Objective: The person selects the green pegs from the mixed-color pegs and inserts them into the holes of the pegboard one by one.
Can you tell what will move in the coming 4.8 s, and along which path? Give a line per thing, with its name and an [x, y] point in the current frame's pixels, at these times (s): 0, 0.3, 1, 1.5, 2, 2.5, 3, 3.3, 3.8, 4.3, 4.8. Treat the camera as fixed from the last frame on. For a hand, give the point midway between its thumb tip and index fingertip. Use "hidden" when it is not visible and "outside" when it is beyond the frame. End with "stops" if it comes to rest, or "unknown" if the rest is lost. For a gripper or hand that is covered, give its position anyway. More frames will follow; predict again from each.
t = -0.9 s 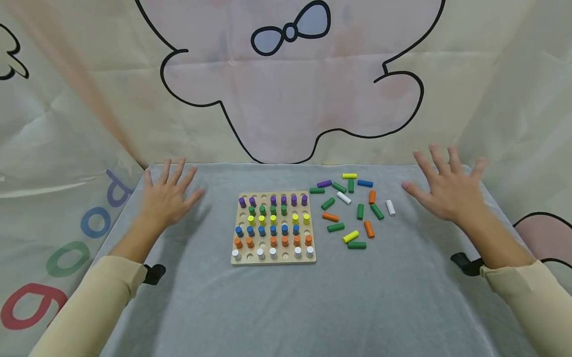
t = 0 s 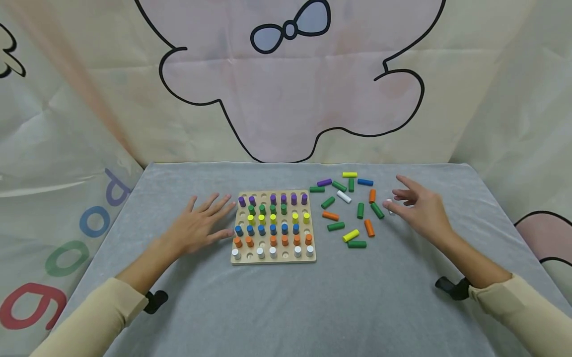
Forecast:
green peg: [377, 210] [377, 210] [377, 210] [376, 209] [376, 209] [376, 209] [377, 207] [379, 205] [374, 203] [372, 199] [355, 186]
right hand: [396, 189] [393, 196] [388, 203] [388, 207] [386, 208] [386, 209] [389, 205] [390, 198] [383, 193] [380, 188] [361, 176]

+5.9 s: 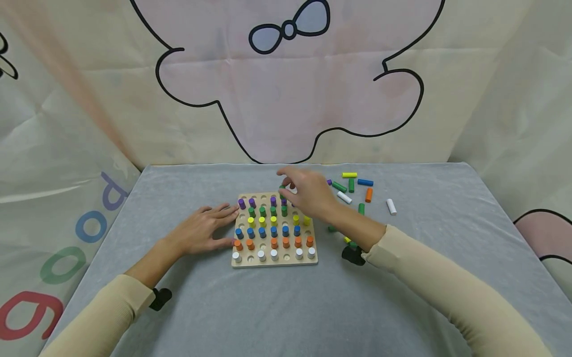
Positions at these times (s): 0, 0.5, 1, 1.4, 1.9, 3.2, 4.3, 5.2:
green peg: [282, 190] [263, 197] [250, 201] [243, 206] [239, 210] stops
right hand: [281, 183] [260, 191] [248, 194] [240, 195] [237, 199] [239, 207] [329, 189] [365, 199]

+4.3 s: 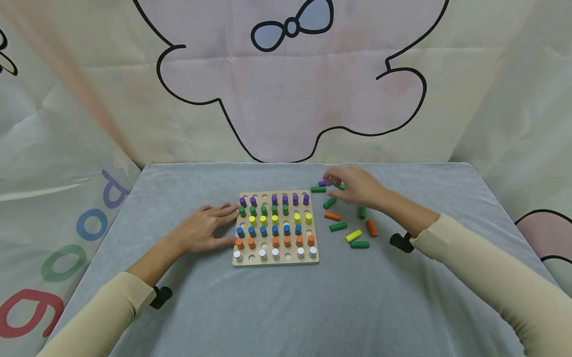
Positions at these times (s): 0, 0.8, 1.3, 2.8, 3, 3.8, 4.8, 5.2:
green peg: [362, 211] [362, 211] [360, 208] [344, 197] [339, 196] [316, 185] [269, 185] [258, 185]
right hand: [330, 188] [367, 198] [368, 205] [351, 194] [348, 192] [323, 180] [270, 175] [259, 176]

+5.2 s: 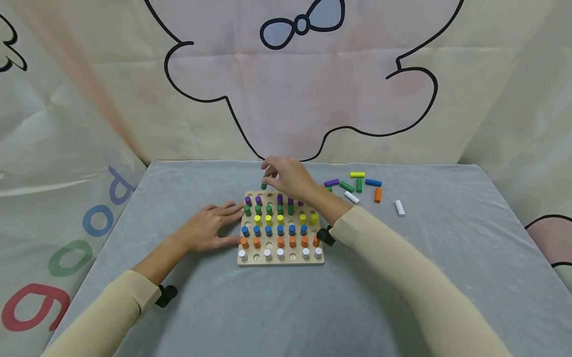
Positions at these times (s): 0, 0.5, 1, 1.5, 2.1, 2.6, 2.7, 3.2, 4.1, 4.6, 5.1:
green peg: [265, 184] [252, 189] [249, 191] stops
right hand: [265, 176] [251, 181] [247, 184] [245, 186] [245, 185] [246, 186] [246, 187] [268, 178] [351, 173] [363, 178] [365, 181]

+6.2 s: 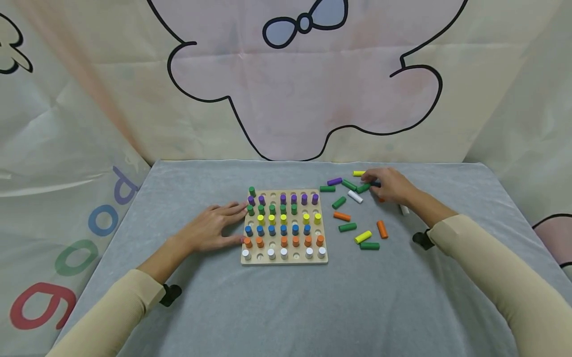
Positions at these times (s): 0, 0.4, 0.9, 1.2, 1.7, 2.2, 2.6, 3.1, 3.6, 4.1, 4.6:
green peg: [364, 187] [363, 188] [359, 187] [357, 185] [349, 180] [325, 172] [301, 173] [279, 177] [269, 182] [265, 184] [261, 187]
right hand: [371, 185] [372, 183] [365, 182] [362, 181] [352, 174] [326, 165] [301, 166] [278, 171] [268, 177] [263, 178] [260, 181]

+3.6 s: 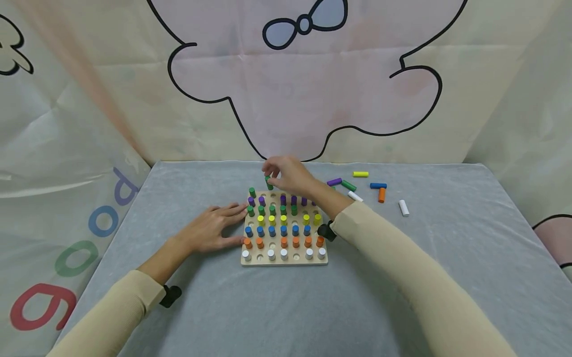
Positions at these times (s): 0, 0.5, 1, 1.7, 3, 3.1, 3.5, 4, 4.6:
green peg: [269, 182] [265, 184] [261, 188] stops
right hand: [268, 177] [263, 178] [260, 181] [259, 183] [311, 173] [321, 172] [349, 178] [358, 185] [359, 187]

